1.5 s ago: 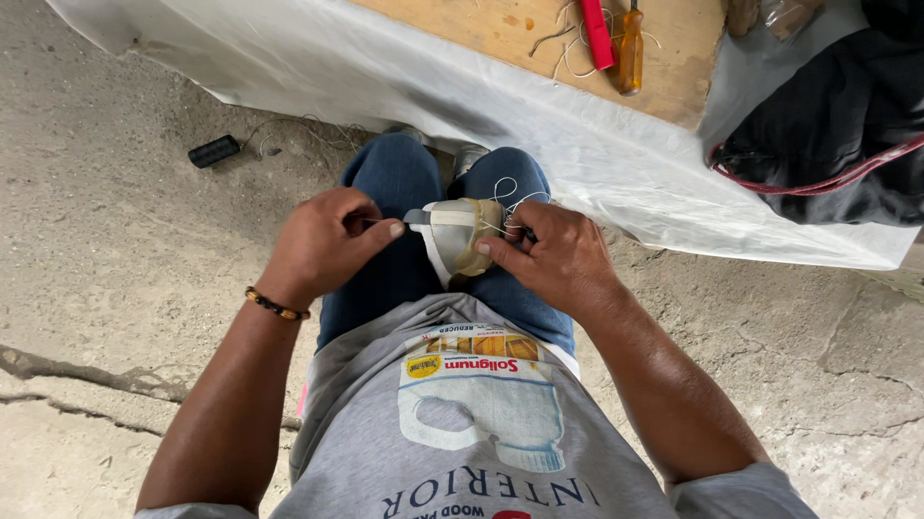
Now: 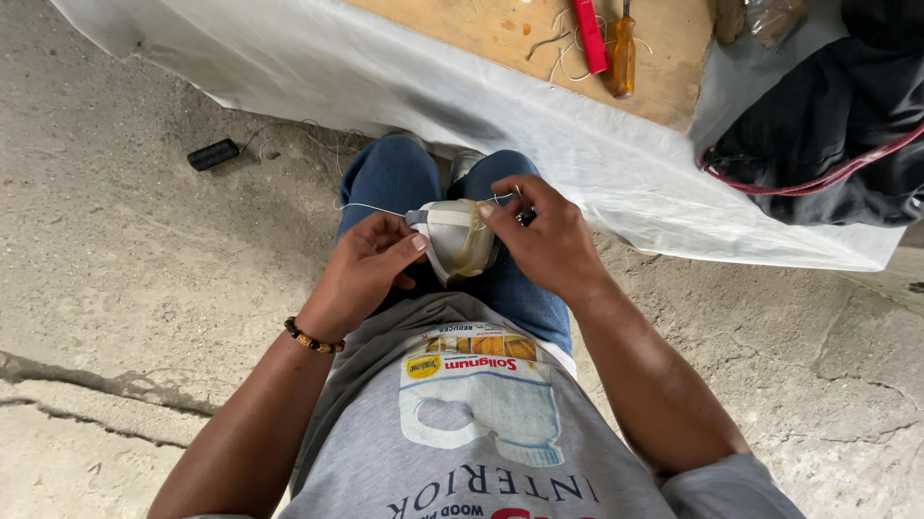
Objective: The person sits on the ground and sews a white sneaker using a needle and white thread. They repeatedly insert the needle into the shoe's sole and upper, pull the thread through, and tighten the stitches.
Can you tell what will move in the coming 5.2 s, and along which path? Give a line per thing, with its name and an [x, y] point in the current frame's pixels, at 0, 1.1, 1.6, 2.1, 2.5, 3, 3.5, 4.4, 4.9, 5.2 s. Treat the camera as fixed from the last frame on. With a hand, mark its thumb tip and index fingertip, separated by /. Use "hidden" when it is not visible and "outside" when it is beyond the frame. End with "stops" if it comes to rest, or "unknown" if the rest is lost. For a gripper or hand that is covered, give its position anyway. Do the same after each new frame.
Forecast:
white sneaker with tan sole: [458, 235] [467, 232] [469, 237] [480, 236] stops
sewing awl with red and black handle: [525, 215] [546, 204] [550, 220] [555, 237] [547, 258] [544, 258] [539, 255] [532, 242] [523, 234] [530, 237]
white sewing thread: [498, 199] [502, 192] [518, 199] [518, 199] [518, 199] [518, 199] [518, 199] [518, 199] [518, 199] [416, 209]
left hand: [424, 238]/[416, 240] [463, 238]/[461, 234] [481, 230]/[474, 245] [483, 251]/[475, 242] [476, 238]/[477, 233] [470, 241]/[480, 231] [476, 242]/[482, 232] [479, 240]/[482, 233] [484, 236]/[488, 234] [417, 212]/[411, 190]
right hand: [483, 205]/[494, 191] [515, 197]/[509, 181] [507, 220]/[496, 214] [541, 243]/[528, 217] [535, 257]/[520, 227] [532, 256]/[518, 229] [538, 254]/[516, 237] [521, 248]/[516, 237] [511, 251]/[515, 232] [515, 244]/[520, 225]

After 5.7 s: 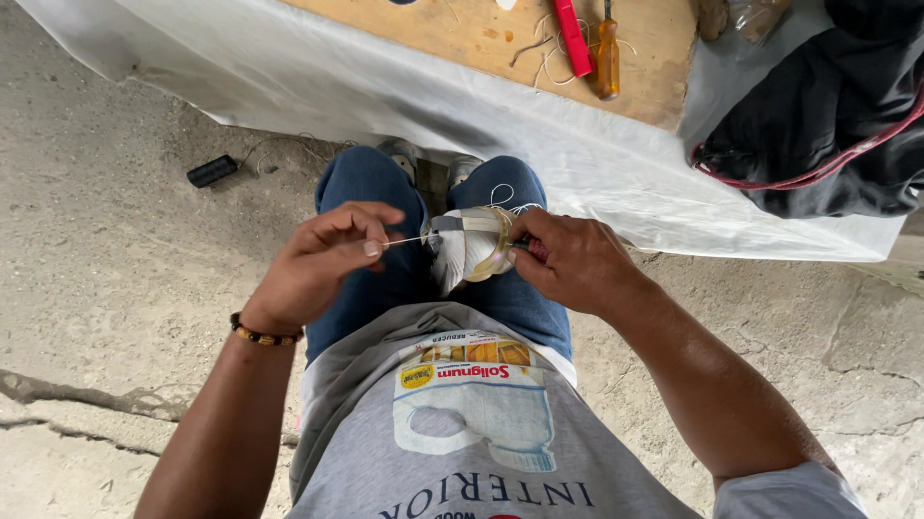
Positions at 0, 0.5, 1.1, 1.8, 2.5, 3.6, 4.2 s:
white sneaker with tan sole: [471, 242] [477, 244] [474, 245] [479, 241] [474, 241] [439, 253] [439, 253]
sewing awl with red and black handle: [527, 245] [516, 244] [533, 244] [554, 245] [553, 238] [541, 277] hidden
white sewing thread: [404, 241] [354, 229] [356, 229] [517, 216] [517, 213] [505, 217] [484, 220]
left hand: [379, 243]/[382, 247] [445, 235]/[454, 242] [460, 242]/[485, 225] [459, 236]/[473, 219] [430, 239]/[429, 243] [374, 208]/[374, 184] [382, 223]/[393, 202]
right hand: [515, 252]/[517, 237] [511, 248]/[522, 239] [506, 245]/[517, 237] [502, 251]/[565, 242] [510, 248]/[530, 230] [527, 286]/[513, 271] [503, 220]/[493, 211]

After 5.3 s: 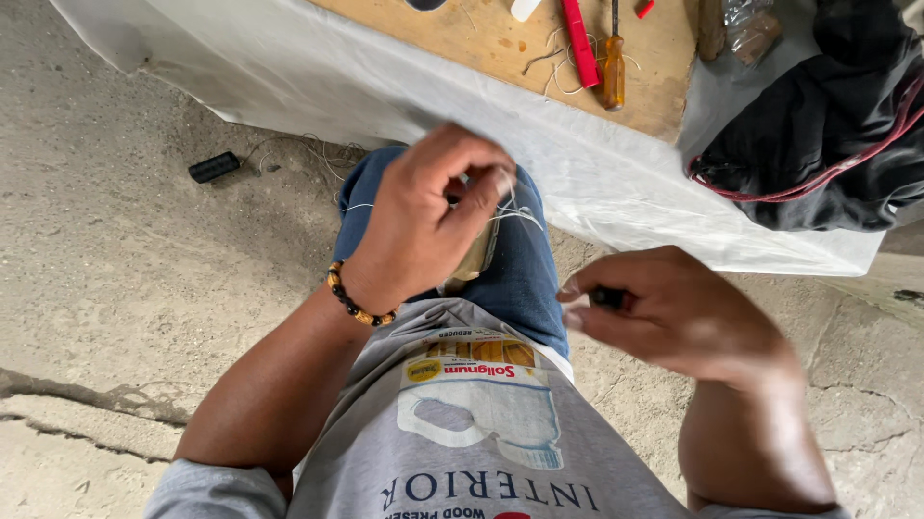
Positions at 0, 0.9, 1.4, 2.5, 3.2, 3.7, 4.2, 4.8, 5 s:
white sneaker with tan sole: [472, 254] [472, 254] [472, 254] [472, 254] [456, 236] [457, 238] [458, 240] [466, 246] [470, 232]
sewing awl with red and black handle: [606, 297] [766, 276] hidden [558, 287] [516, 243] [513, 243] [578, 233] [541, 282] [571, 277]
white sewing thread: [513, 208] [536, 223] [591, 161] [493, 239] [492, 235] [486, 238] [507, 219] [530, 181] [530, 181]
left hand: [510, 174]/[507, 177] [518, 238]/[509, 238] [590, 187]/[602, 161] [332, 230]/[334, 256] [383, 225]/[356, 230] [358, 216]/[336, 235] [386, 214]/[361, 205] [444, 271]/[444, 259] [452, 281]/[445, 260]
right hand: [568, 314]/[567, 301] [706, 281]/[711, 253] [503, 252]/[502, 231] [560, 253]/[541, 272] [476, 246]/[504, 246] [479, 241]/[503, 247] [542, 229]/[548, 219] [480, 305]/[505, 235] [518, 286]/[530, 244]

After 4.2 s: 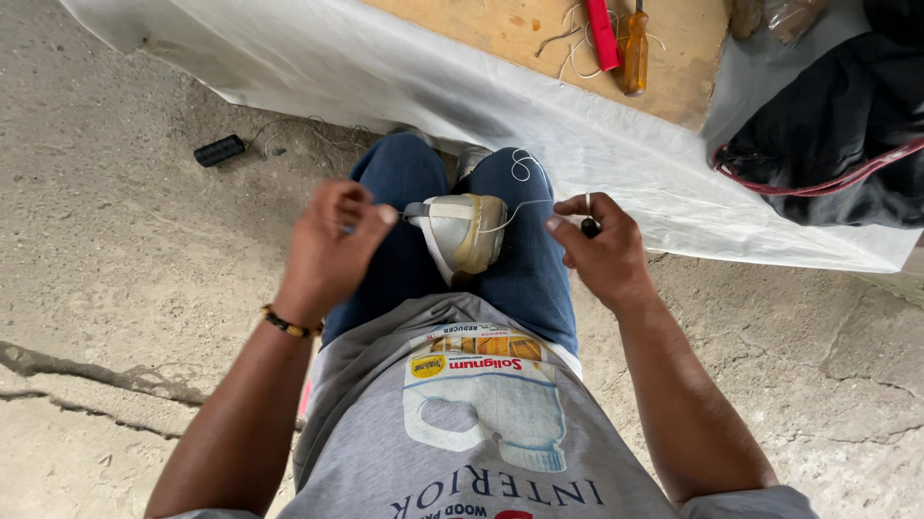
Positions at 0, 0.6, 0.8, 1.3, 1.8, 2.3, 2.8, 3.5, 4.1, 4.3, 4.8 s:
white sneaker with tan sole: [463, 232] [471, 242] [475, 227] [475, 223] [468, 206] [485, 209] [491, 223] [493, 217] [475, 207] stops
sewing awl with red and black handle: [591, 226] [549, 282] [582, 277] [565, 259] [572, 297] [550, 278] [549, 306] hidden hidden hidden hidden
white sewing thread: [515, 211] [539, 174] [539, 174] [539, 174] [541, 253] [526, 269] stops
left hand: [389, 205]/[363, 195] [447, 268]/[448, 255] [455, 280]/[449, 256] [457, 290]/[448, 266] [443, 277]/[424, 261] [459, 300]/[433, 280] [466, 300]/[470, 257] [486, 235]/[488, 219] [481, 211]/[489, 186] [483, 210]/[490, 187] [480, 219]/[483, 204]
right hand: [552, 221]/[559, 210] [485, 305]/[511, 232] [525, 285]/[538, 241] [544, 270]/[533, 198] [540, 306]/[538, 316] [546, 255]/[517, 217] [552, 233]/[497, 244] [539, 200]/[530, 242] [518, 173]/[519, 213] [517, 174]/[519, 213] [495, 223]/[512, 227]

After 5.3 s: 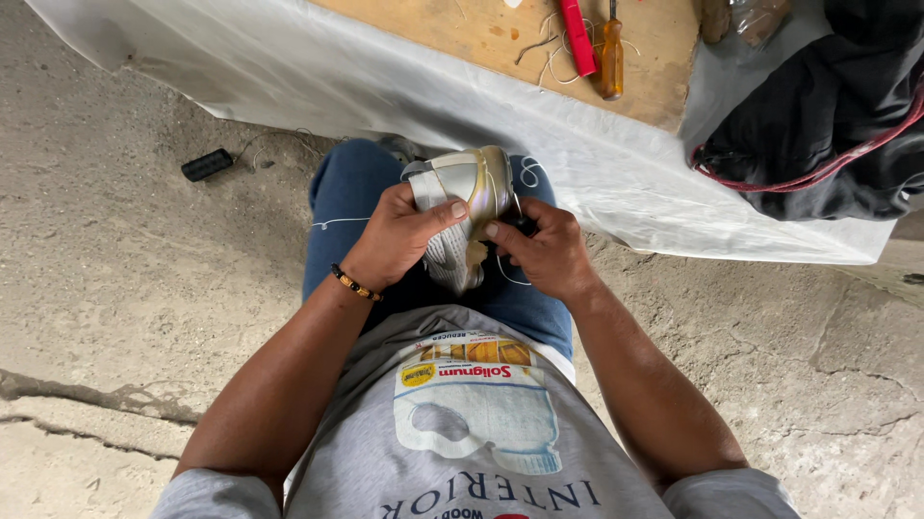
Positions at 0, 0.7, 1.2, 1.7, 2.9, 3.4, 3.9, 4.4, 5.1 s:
sewing awl with red and black handle: [525, 225] [552, 233] [562, 215] [535, 213] [528, 199] [531, 195] [524, 191] [522, 189] [553, 186]
left hand: [466, 208]/[469, 196] [470, 221]/[475, 206] [486, 210]/[483, 194] [474, 205]/[481, 197] [469, 214]/[474, 203] [474, 209]/[475, 201] [479, 209]/[477, 208] [477, 215]/[478, 216] [475, 209]/[475, 205]
right hand: [486, 225]/[498, 222] [522, 232]/[524, 225] [554, 217]/[536, 202] [525, 211]/[509, 185] [524, 195]/[507, 194] [529, 197]/[512, 191] [525, 190]/[517, 197] [522, 192]/[516, 196] [503, 222]/[553, 194]

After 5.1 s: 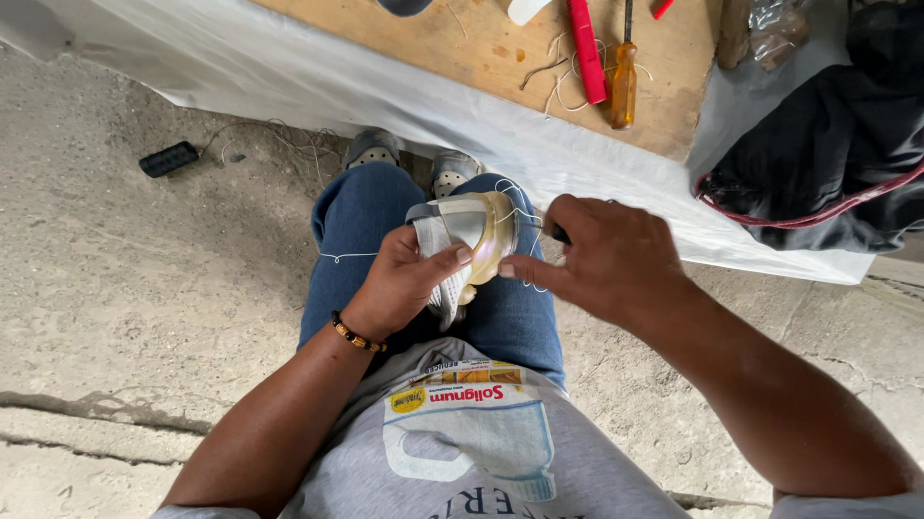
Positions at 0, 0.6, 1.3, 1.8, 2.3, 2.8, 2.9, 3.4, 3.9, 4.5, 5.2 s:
sewing awl with red and black handle: [557, 232] [545, 253] [547, 244] [548, 238] [535, 238] [521, 239] [523, 238] [526, 244] [523, 247] [525, 247] [542, 261]
white sewing thread: [518, 206] [518, 206] [518, 206] [518, 206] [518, 206] [518, 206] [369, 249] [409, 281] [347, 250] [342, 245] [514, 209]
left hand: [473, 247]/[472, 243] [472, 256]/[476, 240] [475, 251]/[474, 254] [469, 249]/[472, 247] [472, 244]/[471, 244] [477, 247]/[474, 251] [480, 257]/[461, 251] [377, 285]/[390, 290] [449, 256]/[478, 249] [439, 256]/[453, 233] [436, 246]/[445, 230]
right hand: [505, 270]/[556, 237] [535, 257]/[516, 232] [528, 245]/[528, 251] [537, 248]/[527, 234] [515, 237]/[522, 245] [512, 244]/[515, 227] [512, 248]/[520, 230] [525, 251]/[531, 240] [512, 244]/[527, 241] [515, 251]/[528, 238] [493, 264]/[515, 250]

